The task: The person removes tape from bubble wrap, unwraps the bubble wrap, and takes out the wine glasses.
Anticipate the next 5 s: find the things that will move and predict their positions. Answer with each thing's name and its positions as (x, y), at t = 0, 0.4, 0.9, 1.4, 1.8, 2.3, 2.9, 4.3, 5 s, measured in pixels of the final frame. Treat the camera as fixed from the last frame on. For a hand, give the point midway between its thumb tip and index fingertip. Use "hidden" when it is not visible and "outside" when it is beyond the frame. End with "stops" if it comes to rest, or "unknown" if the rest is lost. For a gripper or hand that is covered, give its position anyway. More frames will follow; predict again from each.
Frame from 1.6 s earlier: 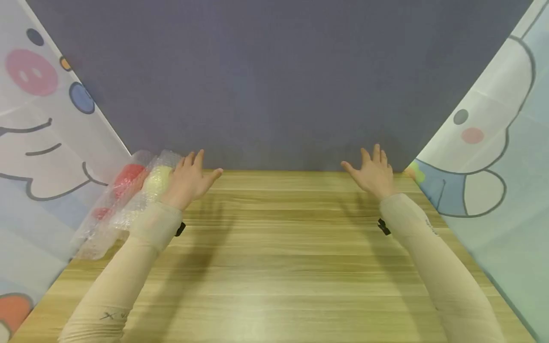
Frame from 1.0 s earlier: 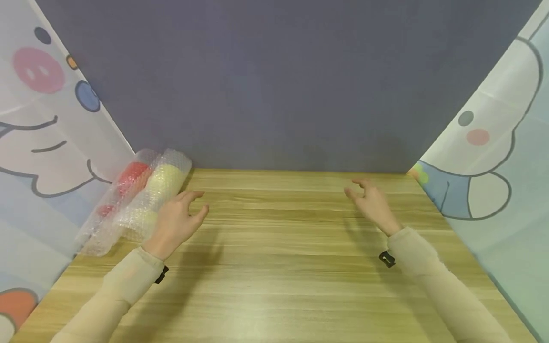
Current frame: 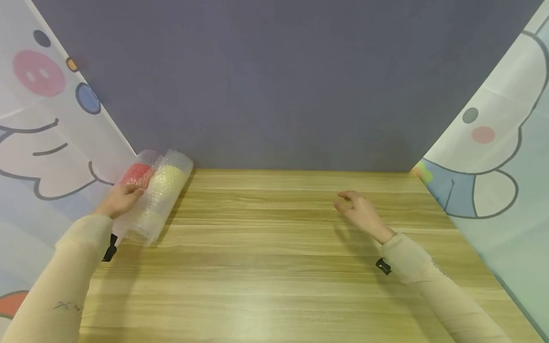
yellow wine glass: (161, 189) (164, 188) (166, 188) (170, 189) (174, 189) (183, 188) (220, 190) (288, 210) (301, 217)
clear bubble wrap sheet: (160, 197) (162, 197) (163, 197) (168, 198) (172, 199) (180, 198) (220, 201) (288, 224) (303, 232)
left hand: (133, 189) (146, 186) (150, 200) unknown
right hand: (339, 199) (336, 200) (333, 201) (330, 201) (329, 202) (327, 203) (316, 210) (302, 220) (315, 226)

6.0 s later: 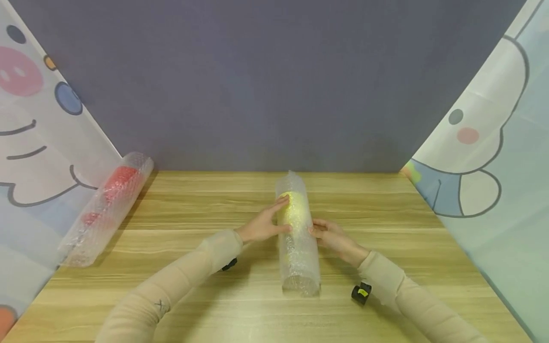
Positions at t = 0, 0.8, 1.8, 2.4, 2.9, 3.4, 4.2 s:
right hand: (310, 228) (303, 217) (298, 224) (298, 224) (301, 225) stops

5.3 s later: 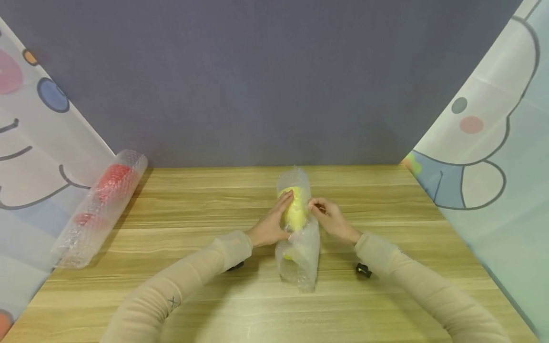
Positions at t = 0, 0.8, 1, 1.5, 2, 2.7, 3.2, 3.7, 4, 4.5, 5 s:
clear bubble wrap sheet: (298, 230) (298, 230) (299, 229) (301, 230) (305, 230) (311, 230) (314, 230) (315, 230) (315, 229) (312, 225) (312, 225)
right hand: (308, 211) (307, 212) (307, 213) (310, 216) (320, 217) (335, 215) (336, 211) (329, 230) stops

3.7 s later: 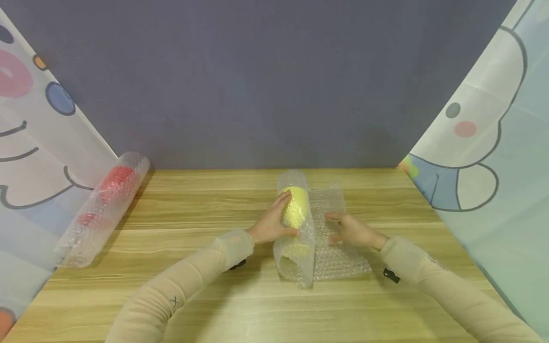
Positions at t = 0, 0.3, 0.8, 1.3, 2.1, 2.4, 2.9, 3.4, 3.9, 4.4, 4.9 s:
yellow wine glass: (296, 214) (296, 213) (292, 210) (291, 210) (286, 210) (282, 208) (278, 208) (274, 209) stops
clear bubble wrap sheet: (313, 231) (313, 230) (311, 226) (310, 225) (308, 225) (306, 224) (303, 222) (300, 224) (293, 225) stops
left hand: (297, 216) (295, 214) (288, 210) (289, 213) (299, 251) (290, 254) (281, 252) (265, 248) (240, 248) (229, 249) (227, 242)

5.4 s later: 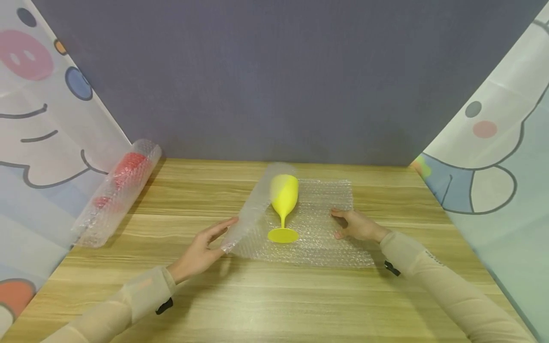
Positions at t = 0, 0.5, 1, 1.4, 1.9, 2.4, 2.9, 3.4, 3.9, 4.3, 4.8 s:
yellow wine glass: (284, 202) (284, 202) (284, 202) (284, 202) (284, 202) (284, 202) (287, 192) (289, 189) (288, 186) stops
clear bubble wrap sheet: (293, 217) (289, 216) (286, 216) (286, 215) (285, 215) (286, 214) (288, 207) (290, 202) (290, 198) stops
left hand: (231, 236) (217, 237) (207, 235) (212, 242) (208, 249) (211, 244) (214, 236) (218, 230) (220, 225) (220, 221) (241, 220)
right hand: (334, 228) (334, 228) (334, 227) (334, 227) (334, 228) (334, 224) (335, 217) (335, 212) (334, 208) (332, 204) (331, 200)

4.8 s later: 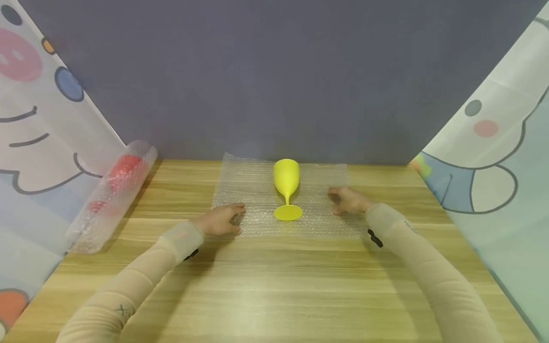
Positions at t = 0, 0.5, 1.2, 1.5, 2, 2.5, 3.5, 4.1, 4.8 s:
yellow wine glass: (287, 185) (287, 185) (286, 185) (286, 185) (285, 185) (287, 183) (298, 178) (312, 172) (342, 168)
right hand: (332, 201) (306, 175) (284, 172) (281, 175) (278, 175) (280, 172) (291, 164) (309, 158) (344, 154)

